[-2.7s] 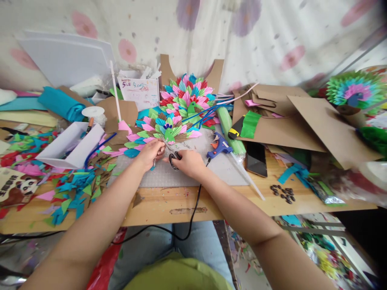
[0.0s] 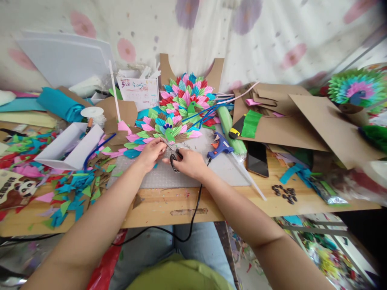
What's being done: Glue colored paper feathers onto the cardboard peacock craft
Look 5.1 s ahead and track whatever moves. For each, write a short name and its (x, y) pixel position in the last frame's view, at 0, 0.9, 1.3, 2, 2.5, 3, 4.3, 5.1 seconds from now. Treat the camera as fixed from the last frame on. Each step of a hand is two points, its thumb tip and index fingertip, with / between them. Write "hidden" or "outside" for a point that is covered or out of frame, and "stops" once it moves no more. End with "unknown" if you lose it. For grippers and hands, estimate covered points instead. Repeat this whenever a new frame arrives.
black-handled scissors: (174, 154) (172, 156) (183, 144) (175, 153) (174, 153) (170, 155) (181, 146) (174, 152)
right hand: (167, 159)/(178, 161) (165, 158)/(177, 165) (178, 149)/(186, 154) (170, 159)/(180, 159) (168, 159)/(178, 160) (165, 158)/(175, 163) (175, 150)/(183, 155) (171, 157)/(181, 160)

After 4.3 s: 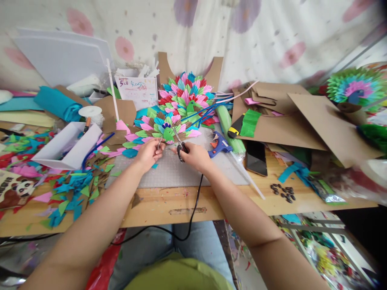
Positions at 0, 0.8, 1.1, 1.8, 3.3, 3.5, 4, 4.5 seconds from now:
black-handled scissors: (180, 145) (173, 152) (173, 153) (172, 154) (181, 144) (181, 144) (180, 146) (176, 150)
left hand: (162, 142)/(163, 141) (165, 143)/(163, 144) (166, 144)/(163, 145) (167, 149)/(161, 149) (164, 143)/(166, 139) (163, 141)/(163, 140) (164, 140)/(163, 139) (170, 144)/(167, 144)
right hand: (174, 149)/(182, 154) (170, 156)/(180, 159) (168, 157)/(178, 159) (166, 159)/(177, 161) (176, 149)/(184, 151) (176, 149)/(184, 151) (173, 152)/(183, 154) (172, 157)/(181, 158)

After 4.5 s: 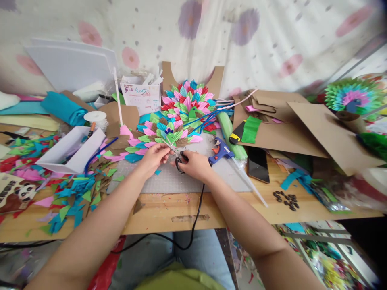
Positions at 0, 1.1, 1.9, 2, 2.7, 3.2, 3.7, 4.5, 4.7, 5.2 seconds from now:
black-handled scissors: (178, 155) (172, 161) (180, 154) (184, 148) (200, 138) (201, 134) (182, 134) (212, 125) stops
tiny paper cutout: (170, 148) (167, 151) (165, 144) (162, 143) (166, 146) (165, 142) (169, 141) (169, 143) stops
left hand: (173, 149)/(170, 149) (168, 153)/(164, 153) (168, 145)/(164, 147) (166, 143)/(163, 146) (166, 151)/(168, 146) (168, 142)/(168, 143) (169, 142)/(172, 141) (167, 152)/(172, 144) (166, 156)/(173, 146) (168, 144)/(170, 143)
right hand: (174, 163)/(183, 163) (166, 164)/(178, 169) (174, 157)/(182, 164) (178, 153)/(184, 158) (195, 136)/(192, 149) (203, 127)/(189, 143) (181, 130)/(177, 148) (210, 131)/(214, 131) (214, 131)/(217, 128) (203, 129)/(201, 126)

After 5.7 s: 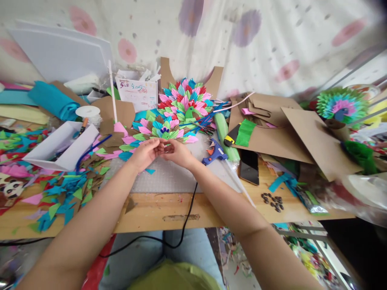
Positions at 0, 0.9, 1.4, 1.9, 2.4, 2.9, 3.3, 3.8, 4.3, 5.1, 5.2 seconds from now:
left hand: (162, 142)/(165, 142) (159, 142)/(159, 145) (132, 124)/(131, 130) (144, 143)/(137, 142) (168, 157)/(168, 146) (153, 156)/(149, 154) (120, 157)/(122, 153) (112, 153)/(110, 153) (131, 151)/(129, 147) (158, 154)/(158, 154) (154, 153)/(154, 154)
right hand: (162, 156)/(162, 147) (179, 148)/(182, 144) (201, 143)/(200, 140) (194, 152)/(191, 150) (176, 153)/(180, 150) (183, 151)/(185, 148) (180, 161)/(180, 147) (187, 149)/(184, 147) (185, 147)/(185, 146) (190, 149)/(188, 147) (197, 148)/(194, 146)

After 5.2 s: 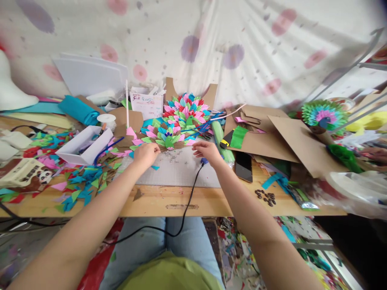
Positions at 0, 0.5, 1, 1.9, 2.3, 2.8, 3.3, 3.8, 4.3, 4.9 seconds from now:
blue hot glue gun: (215, 152) (214, 151) (203, 142) (187, 131) (192, 134) (189, 137) (191, 136) (187, 138) (189, 138) (186, 142)
tiny paper cutout: hidden hidden hidden hidden (183, 136) (181, 137) (178, 139) (177, 141) (172, 133) (174, 132)
left hand: (159, 152)/(159, 153) (165, 147)/(164, 148) (190, 155)/(188, 156) (188, 153)/(187, 151) (185, 136)/(183, 137) (184, 132)/(181, 140) (180, 137)/(177, 144) (180, 140)/(178, 142) (173, 134)/(172, 136) (176, 134)/(178, 135)
right hand: (196, 148)/(193, 146) (199, 159)/(201, 156) (190, 155)/(190, 153) (183, 140)/(180, 143) (187, 143)/(187, 143) (182, 146)/(185, 146) (185, 145)/(186, 146) (183, 147)/(184, 147) (184, 147)/(185, 147) (182, 150)/(183, 149)

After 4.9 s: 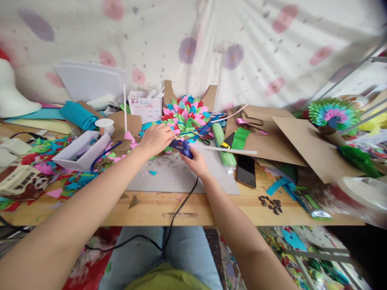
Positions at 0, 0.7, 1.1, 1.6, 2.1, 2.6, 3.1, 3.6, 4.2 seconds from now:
blue hot glue gun: (184, 147) (183, 149) (180, 151) (178, 152) (179, 152) (177, 153) stops
left hand: (173, 138)/(175, 139) (172, 140)/(174, 136) (172, 145)/(170, 142) (168, 142)/(168, 143) (168, 142)/(169, 144) stops
right hand: (180, 155)/(182, 153) (188, 153)/(186, 147) (188, 153)/(184, 147) (188, 154)/(182, 148) (188, 154)/(182, 148) (187, 155)/(181, 149) stops

